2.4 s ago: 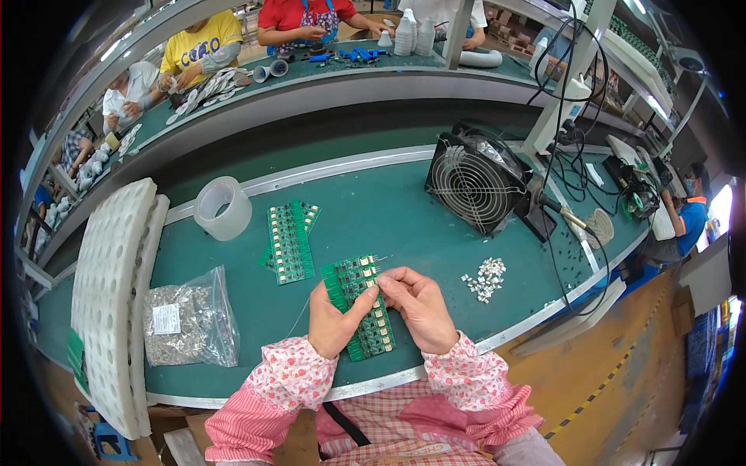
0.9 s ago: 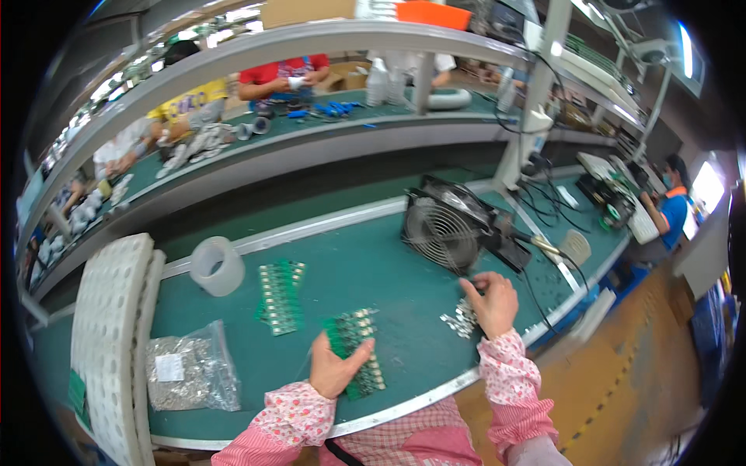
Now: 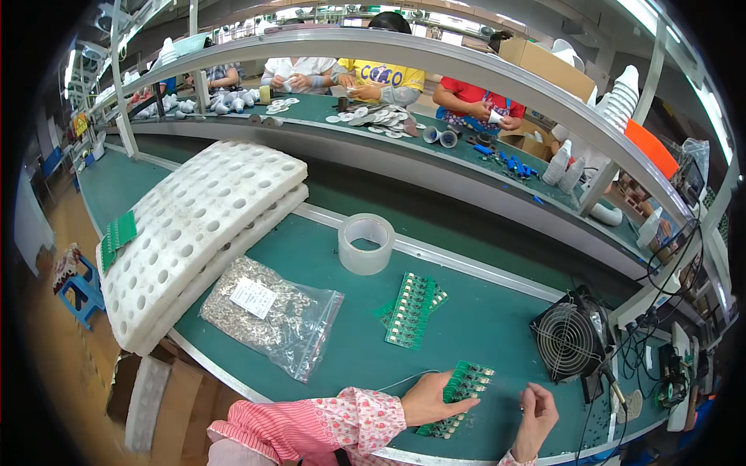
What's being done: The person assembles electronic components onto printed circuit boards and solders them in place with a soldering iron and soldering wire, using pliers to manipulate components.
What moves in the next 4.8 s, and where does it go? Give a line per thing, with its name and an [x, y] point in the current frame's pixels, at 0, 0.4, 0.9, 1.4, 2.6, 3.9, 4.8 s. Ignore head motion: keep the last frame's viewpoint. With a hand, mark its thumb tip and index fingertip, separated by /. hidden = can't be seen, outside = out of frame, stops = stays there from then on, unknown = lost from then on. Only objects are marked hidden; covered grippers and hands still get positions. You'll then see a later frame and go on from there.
green circuit board panel: [456, 400] [457, 401] [455, 405] [447, 388] [446, 392] [448, 382] [453, 378]
left hand: [476, 402]/[477, 383] [474, 405]/[472, 392] [469, 411]/[468, 398] [464, 390]/[466, 383] [463, 398]/[465, 388] [459, 397]/[463, 380] [467, 391]/[467, 376]
right hand: [528, 391]/[529, 391] [509, 397]/[514, 396] [500, 404]/[506, 397] [482, 388]/[479, 386] [471, 391]/[469, 391] [471, 386]/[474, 378] [512, 404]/[519, 399]

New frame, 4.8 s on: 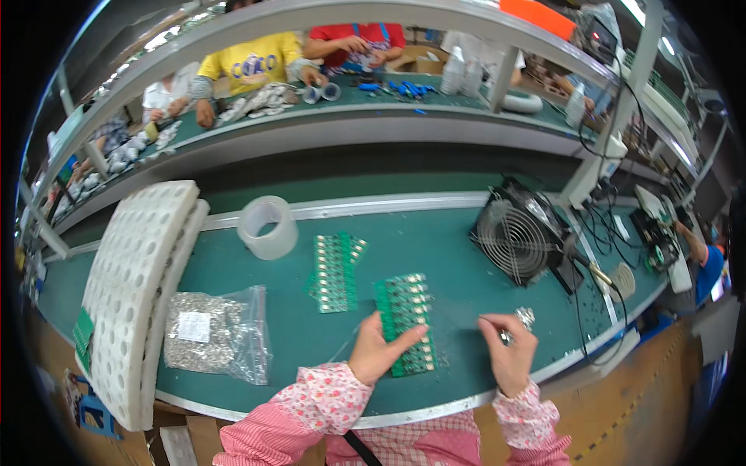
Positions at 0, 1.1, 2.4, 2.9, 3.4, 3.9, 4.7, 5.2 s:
green circuit board panel: [406, 324] [403, 329] [395, 319] [414, 320] [402, 316] [405, 320] [401, 320] [381, 323]
thin solder wire: [344, 344] [349, 336] hidden [352, 343] [344, 343] [348, 346] [345, 345] [329, 357]
left hand: [425, 331]/[420, 316] [423, 337]/[417, 318] [416, 339]/[410, 319] [430, 337]/[426, 314] [422, 335]/[416, 315] [423, 337]/[417, 317] [419, 336]/[414, 320] [397, 335]/[390, 315]
right hand: [484, 326]/[489, 319] [429, 327]/[430, 327] [488, 328]/[494, 320] [472, 325]/[480, 319] [452, 332]/[455, 325] [455, 330]/[450, 324] [431, 327]/[431, 325] [405, 328]/[405, 328]

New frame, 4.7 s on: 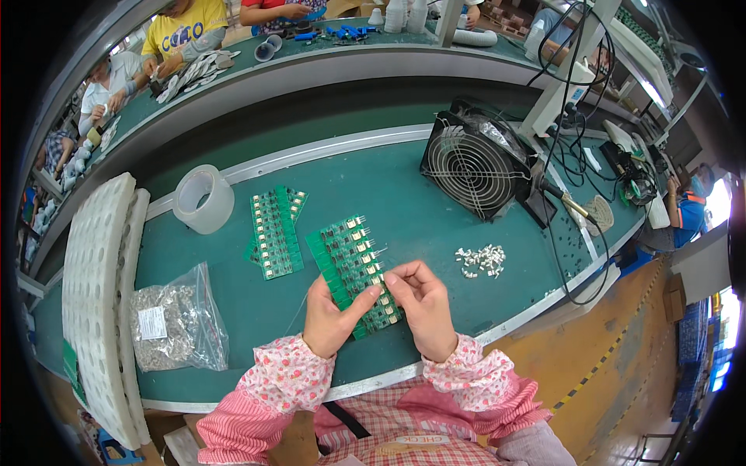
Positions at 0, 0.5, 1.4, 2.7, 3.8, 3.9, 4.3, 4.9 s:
green circuit board panel: [354, 275] [334, 281] [377, 276] [361, 275] [352, 268] [352, 266] [348, 271] [354, 269]
thin solder wire: [297, 312] [282, 329] [315, 312] hidden [299, 314] [299, 314] [297, 314] hidden
left hand: [377, 291]/[369, 273] [353, 292]/[342, 270] [390, 291]/[384, 271] [377, 293]/[369, 272] [380, 292]/[365, 270] [382, 291]/[367, 269] [382, 300]/[369, 280] [375, 293]/[362, 265]
right hand: [389, 278]/[389, 276] [362, 283]/[362, 283] [447, 290]/[462, 273] [415, 296]/[421, 286] [393, 280]/[391, 281] [393, 280]/[392, 280] [392, 288]/[392, 286] [455, 273]/[463, 268]

